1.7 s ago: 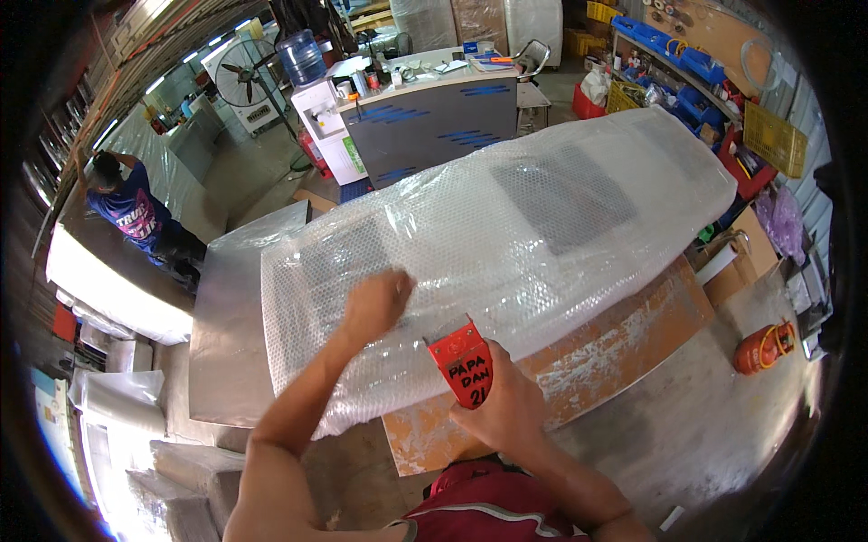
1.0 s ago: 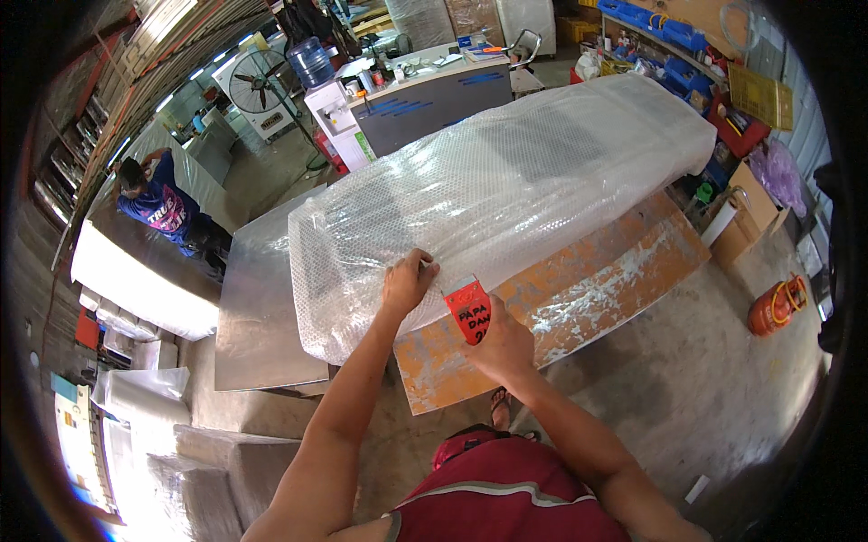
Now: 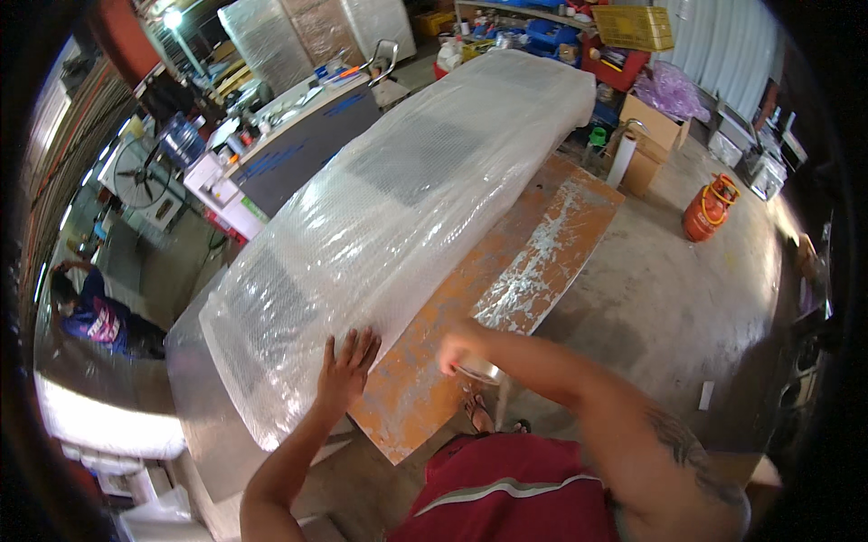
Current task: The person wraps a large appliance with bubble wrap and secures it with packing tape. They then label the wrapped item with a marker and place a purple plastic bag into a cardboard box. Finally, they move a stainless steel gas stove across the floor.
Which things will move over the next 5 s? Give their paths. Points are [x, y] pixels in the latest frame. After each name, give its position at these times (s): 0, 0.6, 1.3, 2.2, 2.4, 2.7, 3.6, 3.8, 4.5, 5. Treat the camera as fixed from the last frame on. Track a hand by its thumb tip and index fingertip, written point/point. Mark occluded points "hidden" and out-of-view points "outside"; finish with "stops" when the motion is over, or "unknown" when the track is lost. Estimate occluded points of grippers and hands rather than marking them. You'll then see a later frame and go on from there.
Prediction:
red packing tape dispenser: [476, 370] [587, 385] [686, 275] [630, 122] [621, 90] [586, 48] [457, 32] [433, 52] [383, 95] [385, 95]
left hand: [363, 367]/[377, 342] [463, 355]/[462, 341] [655, 274]/[650, 274] [635, 132]/[628, 137] [626, 100]/[620, 107] [597, 59]/[590, 64] [465, 34]/[459, 41] [437, 56]/[432, 62] [396, 97]/[389, 100] [442, 98]/[450, 105]
right hand: [453, 380]/[450, 366] [587, 376]/[589, 378] [689, 274]/[687, 277] [657, 171]/[659, 177] [656, 184]/[660, 193] [608, 145]/[611, 149] [501, 93]/[501, 95] [501, 89]/[501, 92] [461, 68]/[462, 70] [425, 89]/[425, 92]

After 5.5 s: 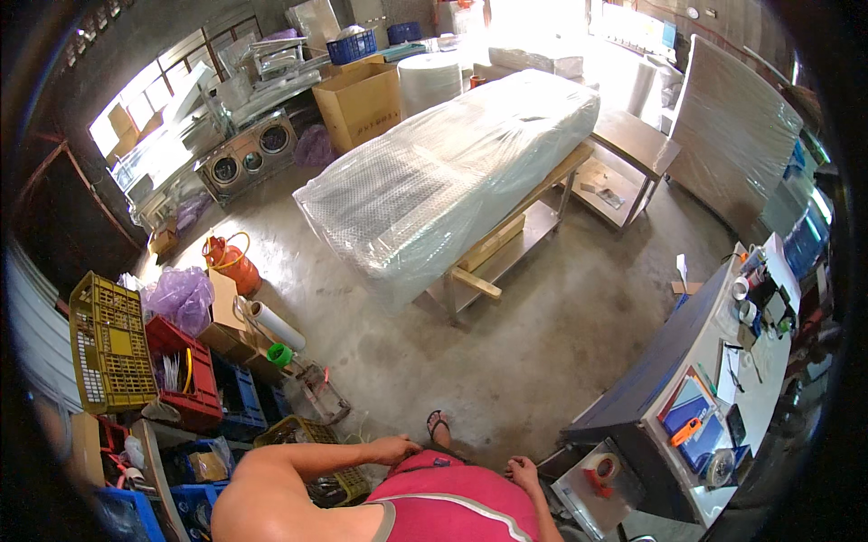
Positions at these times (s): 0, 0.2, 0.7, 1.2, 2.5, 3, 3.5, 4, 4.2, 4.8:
blue marker: hidden hidden hidden hidden [513, 161] [497, 158] [526, 188] [565, 213] [567, 219] [584, 250]
left hand: [410, 459]/[420, 454] [414, 445]/[420, 436] [404, 436]/[404, 433] [418, 421]/[420, 409] [500, 172]/[490, 164] [494, 168]/[491, 181] [514, 189]/[510, 210] [553, 213]/[547, 217] [553, 226]/[550, 231] [573, 264]/[568, 269]
right hand: [510, 461]/[512, 459] [503, 451]/[507, 450] [493, 419]/[498, 416] [498, 404]/[504, 403] [505, 164]/[502, 166] [491, 157]/[488, 164] [524, 194]/[528, 182] [556, 206]/[552, 217] [557, 212]/[554, 220] [579, 241]/[576, 252]

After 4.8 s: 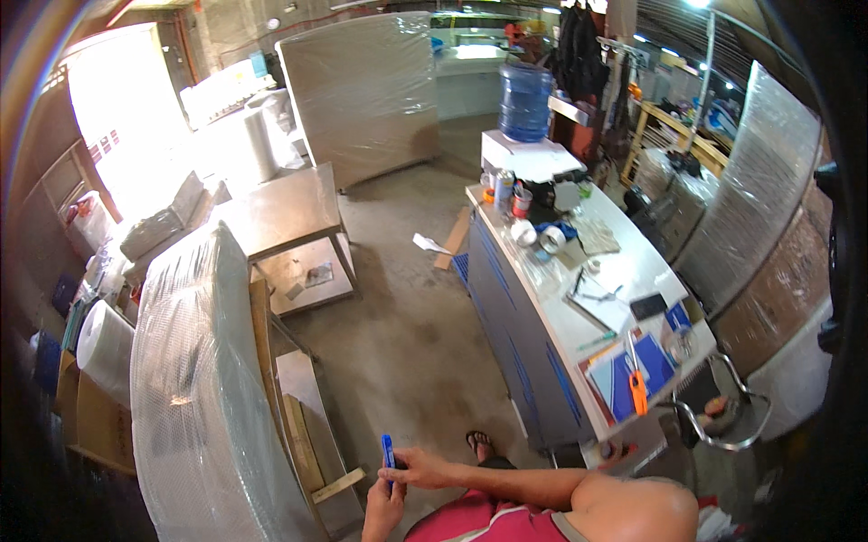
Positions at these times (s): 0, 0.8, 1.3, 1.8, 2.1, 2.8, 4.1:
blue marker: [389, 458] [436, 395] [458, 364] [402, 416] [361, 467] [217, 375] [181, 484]
blue marker cap: hidden hidden [457, 390] [407, 442] [371, 491] outside [209, 518]
left hand: [401, 479]/[402, 482] [449, 405]/[443, 423] [470, 383]/[456, 392] [416, 437]/[405, 445] [378, 490]/[382, 493] outside [210, 516]/[202, 517]
right hand: [382, 473]/[389, 472] [552, 299]/[554, 294] [454, 363]/[449, 371] [394, 422]/[399, 430] [354, 473]/[361, 478] [209, 375]/[214, 381] [188, 498]/[187, 495]

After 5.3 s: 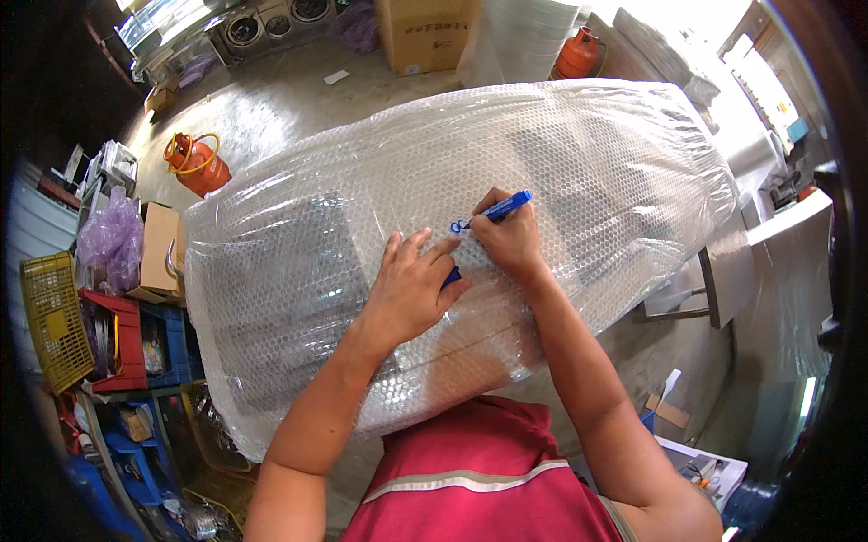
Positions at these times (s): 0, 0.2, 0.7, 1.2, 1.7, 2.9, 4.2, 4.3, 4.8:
blue marker: [500, 209] [501, 202] [513, 199] [513, 201] [509, 199] [532, 198] [500, 243] [503, 245] [511, 241]
right hand: [474, 218]/[479, 214] [476, 209]/[481, 206] [483, 205]/[486, 204] [488, 208]/[491, 207] [485, 205]/[490, 201] [506, 195]/[508, 195] [483, 245]/[487, 236] [484, 247]/[488, 238] [492, 242]/[494, 235]

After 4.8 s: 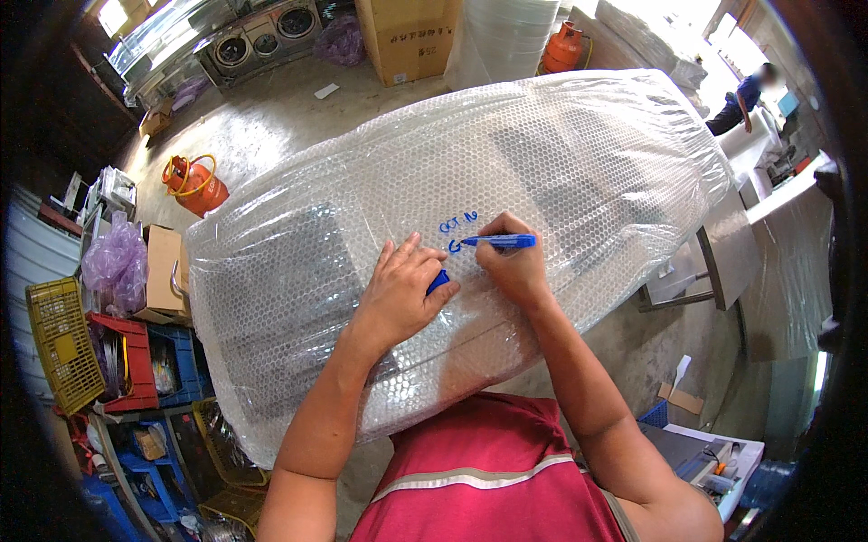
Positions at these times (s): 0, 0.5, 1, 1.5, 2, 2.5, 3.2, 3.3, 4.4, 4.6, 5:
blue marker: [500, 241] [503, 242] [504, 238] [527, 236] [525, 237] [538, 227] [502, 271] [498, 272] [500, 272] [507, 277] [510, 272]
left hand: [457, 286]/[441, 262] [456, 287]/[442, 265] [455, 288]/[441, 265] [457, 286]/[440, 264] [456, 287]/[440, 263] [454, 287]/[441, 264] [451, 307]/[437, 296] [452, 306]/[437, 295] stops
right hand: [482, 244]/[484, 237] [486, 244]/[489, 239] [487, 240]/[492, 235] [502, 233]/[505, 233] [501, 231]/[506, 232] [516, 224]/[517, 224] [481, 274]/[485, 265] [477, 276]/[483, 266] [481, 276]/[488, 267] [483, 277]/[489, 269] [489, 272]/[495, 266]

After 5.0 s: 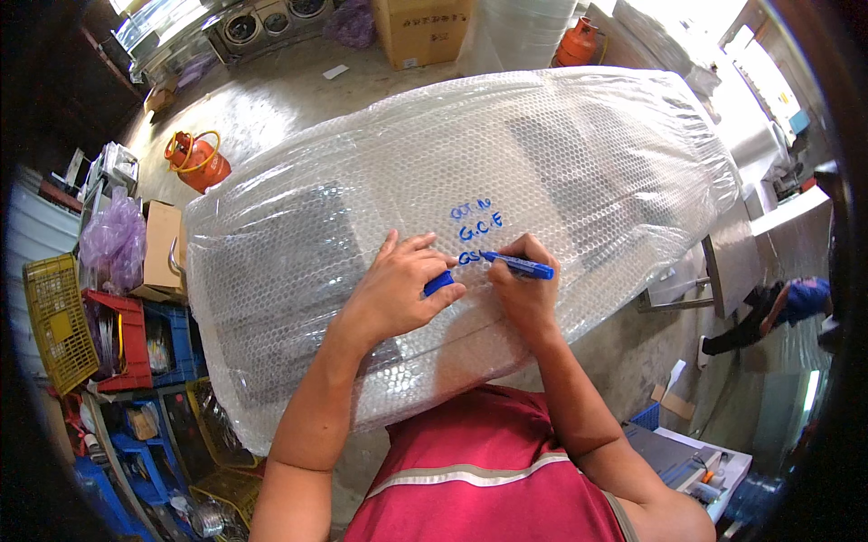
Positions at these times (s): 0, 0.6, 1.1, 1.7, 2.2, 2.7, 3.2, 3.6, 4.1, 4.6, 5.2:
blue marker: [519, 264] [531, 262] [528, 259] [527, 261] [544, 251] [539, 251] [537, 251] [554, 249] [548, 253] [548, 247] [553, 246]
right hand: [498, 262]/[505, 257] [506, 260]/[513, 257] [507, 260]/[513, 255] [508, 256]/[515, 255] [526, 249]/[530, 242] [519, 251]/[524, 244] [520, 253]/[525, 246] [530, 247]/[534, 242] stops

